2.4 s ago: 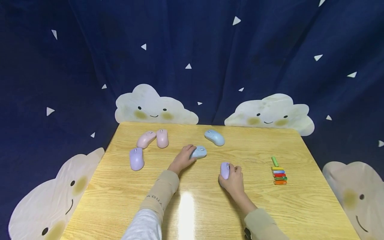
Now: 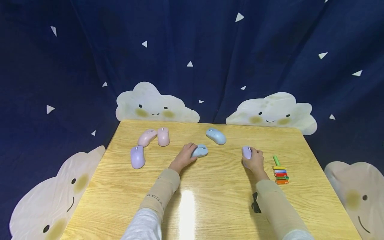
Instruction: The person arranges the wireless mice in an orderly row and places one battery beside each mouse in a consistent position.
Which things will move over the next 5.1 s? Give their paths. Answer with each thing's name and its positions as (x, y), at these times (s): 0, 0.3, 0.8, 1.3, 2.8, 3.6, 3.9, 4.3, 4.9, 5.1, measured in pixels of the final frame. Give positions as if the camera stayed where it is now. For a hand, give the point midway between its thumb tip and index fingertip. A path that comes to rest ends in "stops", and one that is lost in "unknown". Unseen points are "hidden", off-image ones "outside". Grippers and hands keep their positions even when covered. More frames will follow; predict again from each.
light blue wireless mouse: (199, 151) (199, 151) (202, 147) (206, 148) (207, 150) stops
left hand: (199, 151) (200, 152) (203, 148) (208, 147) (211, 150) (180, 140) (161, 145) (147, 150) (141, 152) (142, 152)

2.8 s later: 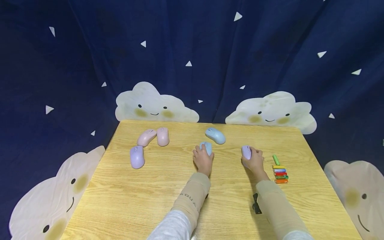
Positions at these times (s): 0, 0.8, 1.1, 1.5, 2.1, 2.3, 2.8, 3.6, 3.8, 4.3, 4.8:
purple wireless mouse: (137, 157) (137, 157) (137, 157) (137, 154) (138, 153) (138, 153) (138, 153) (162, 145) (168, 145) (173, 147) (175, 149)
left hand: (210, 149) (179, 140) (161, 145) (147, 150) (141, 152) (141, 152) (142, 152) (166, 144) (171, 145) (176, 146) (178, 148)

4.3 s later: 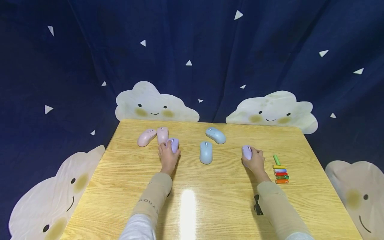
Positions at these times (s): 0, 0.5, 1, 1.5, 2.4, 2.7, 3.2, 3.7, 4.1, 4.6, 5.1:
right hand: (249, 152) (249, 152) (249, 152) (249, 150) (227, 139) (223, 138) (219, 137) (218, 140) (220, 140) (220, 143) (221, 143)

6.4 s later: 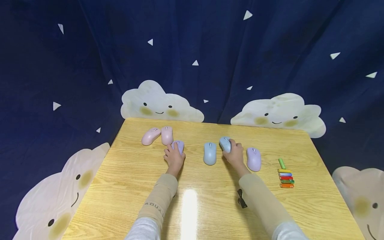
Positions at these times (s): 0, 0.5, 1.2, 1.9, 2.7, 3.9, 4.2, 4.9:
light blue wireless mouse: (226, 145) (239, 153) (256, 173) (258, 182) stops
left hand: (181, 148) (181, 148) (181, 148) (181, 148) (181, 148) (173, 135) (174, 135) (173, 139)
right hand: (229, 146) (240, 153) (257, 173) (259, 183) stops

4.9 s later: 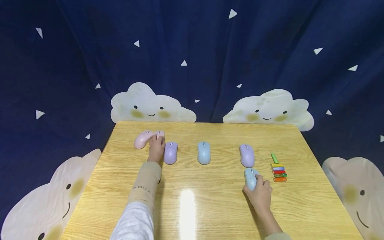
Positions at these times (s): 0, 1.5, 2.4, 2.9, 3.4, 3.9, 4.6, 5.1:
pink wireless mouse: (160, 136) (158, 143) (178, 153) (193, 165) (202, 173) (204, 174) stops
left hand: (166, 141) (161, 144) (181, 154) (197, 166) (205, 174) (207, 175) (211, 175) (212, 175)

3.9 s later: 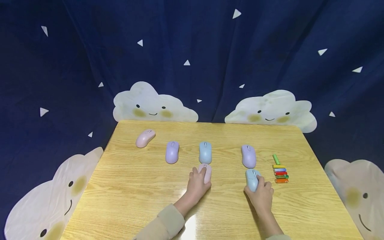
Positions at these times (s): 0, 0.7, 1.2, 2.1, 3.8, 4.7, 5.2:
left hand: (209, 175) (213, 175) (213, 175) (183, 153) (149, 141) (147, 140) (149, 143)

